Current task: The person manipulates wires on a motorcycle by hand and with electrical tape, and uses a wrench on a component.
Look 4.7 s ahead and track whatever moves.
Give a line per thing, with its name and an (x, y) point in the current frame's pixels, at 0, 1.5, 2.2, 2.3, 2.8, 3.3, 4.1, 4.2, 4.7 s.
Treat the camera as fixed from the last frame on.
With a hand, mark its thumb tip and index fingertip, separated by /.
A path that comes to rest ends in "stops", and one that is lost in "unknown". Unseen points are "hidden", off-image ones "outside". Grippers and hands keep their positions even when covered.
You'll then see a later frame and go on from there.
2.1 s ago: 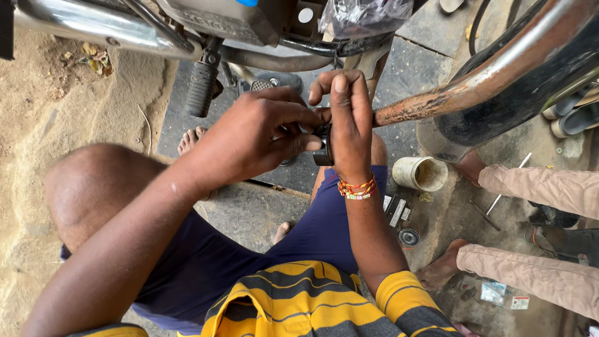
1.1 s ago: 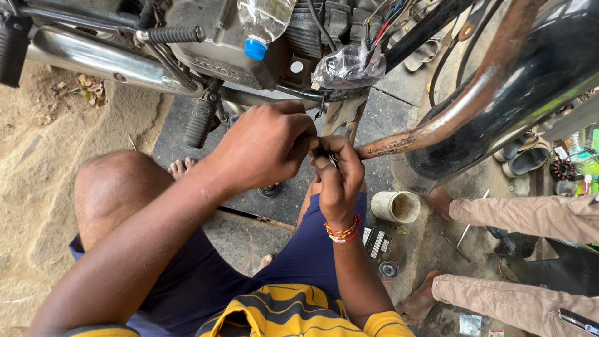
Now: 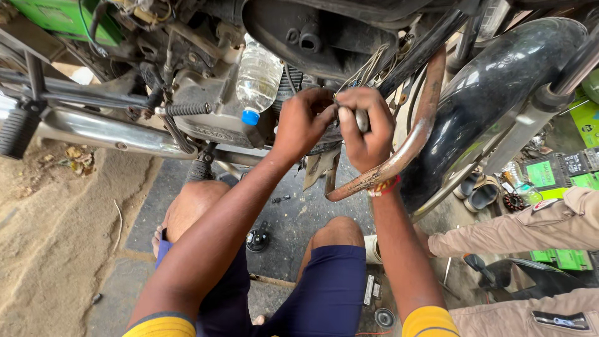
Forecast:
black electrical tape roll: (361, 120) (355, 109) (360, 109) (359, 110) (353, 123) (348, 119) (330, 86) (331, 85) (332, 78)
wire bundle with plastic-wrapped end: (337, 101) (330, 110) (332, 119) (332, 120) (340, 119) (329, 132) (337, 117) (334, 117) (340, 118)
left hand: (337, 104)/(330, 94) (326, 107)/(332, 102) (334, 114)/(335, 103) (333, 113)/(334, 106) (337, 110)/(336, 104) (335, 122)/(334, 109) (323, 98)/(329, 103) (323, 101)/(327, 107) (329, 100)/(322, 111)
right hand: (348, 107)/(350, 104) (339, 100)/(344, 97) (341, 109)/(344, 101) (341, 109)/(345, 103) (350, 107)/(348, 110) (401, 87)/(347, 114) (347, 112)/(348, 81) (343, 115)/(343, 83) (349, 107)/(352, 89)

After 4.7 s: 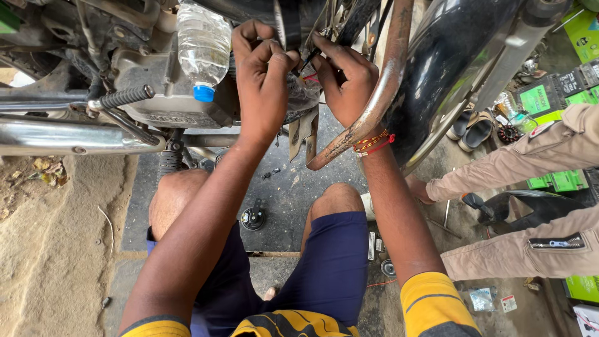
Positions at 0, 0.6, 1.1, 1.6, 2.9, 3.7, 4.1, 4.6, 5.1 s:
black electrical tape roll: (288, 22) (300, 37) (312, 58) (331, 59) (302, 35) (320, 41) (342, 44) (302, 39) (285, 36)
wire bundle with plastic-wrapped end: (306, 75) (299, 81) (289, 91) (307, 74) (320, 77) (305, 75) (320, 76) stops
left hand: (289, 54)/(284, 70) (278, 50)/(287, 61) (282, 44)/(289, 52) (305, 55)/(303, 48) (313, 61)/(304, 59) (288, 45)/(289, 55) (310, 66)/(297, 58) (313, 74)/(297, 64) (311, 60)/(299, 56)
right hand: (317, 59)/(317, 34) (313, 64)/(317, 41) (303, 86)/(328, 58) (327, 71)/(339, 49) (321, 39)/(336, 14) (328, 57)/(336, 35) (357, 47)/(357, 34) (330, 46)/(347, 30) (308, 30)/(333, 38)

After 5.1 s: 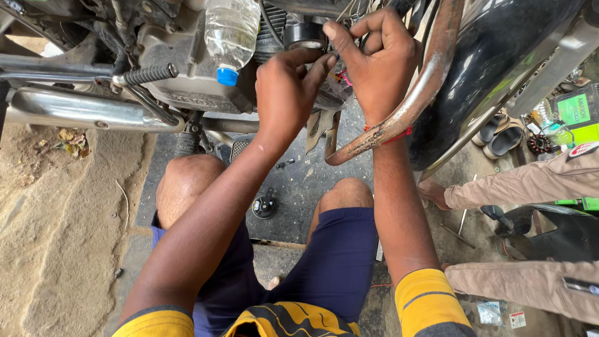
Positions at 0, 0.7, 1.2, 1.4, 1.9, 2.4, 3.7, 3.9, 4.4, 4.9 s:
black electrical tape roll: (306, 36) (334, 52) (358, 77) (363, 81) (367, 88) (381, 93) (393, 188) (376, 194) (354, 185) (339, 186)
wire bundle with plastic-wrapped end: (339, 75) (326, 85) (332, 96) (330, 97) (337, 99) (363, 76) (349, 93) (340, 93) (350, 96) (355, 88)
left hand: (331, 60)/(319, 56) (310, 61)/(315, 68) (337, 66)/(342, 58) (345, 67)/(347, 61) (357, 72)/(358, 67) (369, 74)/(360, 70) (350, 70)/(353, 72) (343, 72)/(347, 68) (360, 86)/(351, 75) (357, 66)/(348, 65)
right hand: (330, 30)/(355, 38) (345, 69)/(351, 46) (338, 102)/(355, 83) (343, 106)/(359, 88) (347, 93)/(372, 65) (372, 90)/(375, 77) (399, 177)/(389, 181) (383, 182)/(371, 185) (371, 171)/(361, 164) (349, 168)/(339, 170)

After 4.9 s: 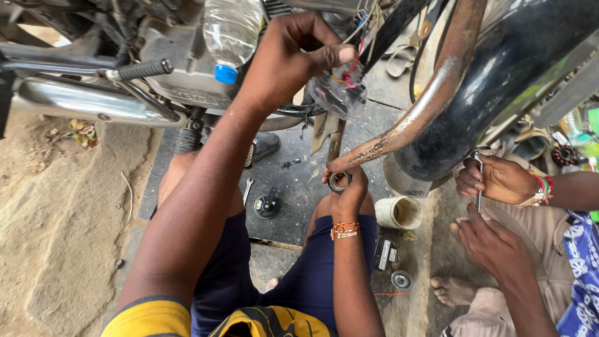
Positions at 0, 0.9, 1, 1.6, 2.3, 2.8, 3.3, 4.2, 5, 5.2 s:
black electrical tape roll: (340, 181) hidden hidden (373, 63) (379, 76) (373, 89) (371, 88) (375, 87) (387, 66) (366, 68)
wire bundle with plastic-wrapped end: (346, 75) (327, 61) (332, 63) (332, 44) (349, 36) (349, 61) (352, 51) (347, 51) (344, 48) (345, 43)
left hand: (346, 51)/(338, 50) (333, 20)/(338, 18) (345, 31)/(342, 22) (325, 17)/(324, 8) (381, 42)/(369, 1) (372, 33)/(367, 2) (365, 77)/(362, 62) (355, 66)/(357, 56) (360, 61)/(348, 12) (349, 48)/(339, 4)
right hand: (351, 162)/(340, 165) (392, 110)/(386, 108) (376, 75)/(377, 66) (384, 12)/(372, 20) (429, 25)/(375, 25) (445, 61)/(396, 16) (402, 96)/(450, 18) (358, 77)/(363, 63) (389, 71)/(392, 65) (373, 66)/(371, 67)

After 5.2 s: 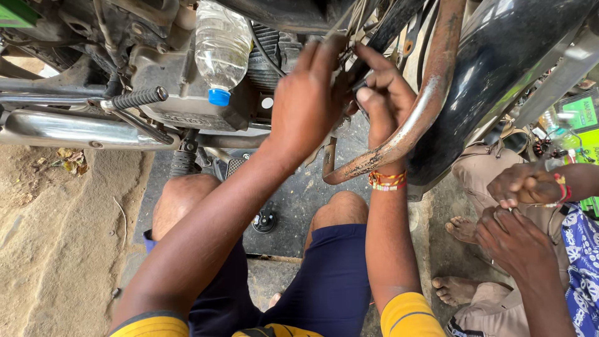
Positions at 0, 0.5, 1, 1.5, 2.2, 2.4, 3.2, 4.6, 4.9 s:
black electrical tape roll: (363, 92) (391, 107) (382, 108) (392, 79) (380, 78) (365, 83) (360, 87) (365, 93) (363, 91)
left hand: (349, 75)/(340, 38) (354, 67)/(358, 35) (353, 65)/(348, 43) (342, 55)/(341, 43) (346, 58)/(348, 44) (342, 60)/(347, 47) (342, 57)/(339, 47) (341, 85)/(341, 75) (337, 86)/(355, 67)
right hand: (370, 90)/(367, 90) (411, 79)/(398, 80) (393, 85)/(388, 81) (376, 54)/(374, 47) (362, 53)/(359, 40) (363, 55)/(356, 42) (357, 60)/(351, 54) (367, 69)/(355, 53) (370, 71)/(360, 54)

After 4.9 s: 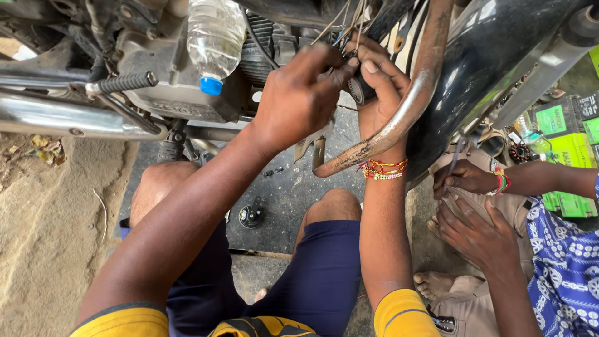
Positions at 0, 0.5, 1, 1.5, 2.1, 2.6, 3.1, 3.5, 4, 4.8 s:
black electrical tape roll: (360, 88) (361, 84) (365, 87) (363, 75) (376, 80) (362, 68) (367, 79) (380, 116) (370, 115) (363, 114)
wire bundle with plastic-wrapped end: (348, 62) (343, 68) (352, 59) (347, 64) (361, 62) (357, 61) (352, 77) (335, 111) (332, 100) (326, 70)
left hand: (335, 82)/(355, 63) (350, 56)/(348, 48) (337, 75)/(353, 61) (356, 56)/(364, 37) (362, 62)/(360, 47) (356, 65)/(363, 51) (355, 64)/(357, 51) (358, 60)/(355, 51) (351, 59)/(334, 76) (355, 93)/(348, 110)
right hand: (368, 69)/(358, 51) (374, 66)/(364, 49) (369, 75)/(367, 49) (355, 84)/(380, 47) (366, 81)/(388, 54) (368, 66)/(372, 49) (373, 79)/(365, 79) (374, 109)/(374, 99) (362, 123)/(376, 92) (352, 113)/(358, 98)

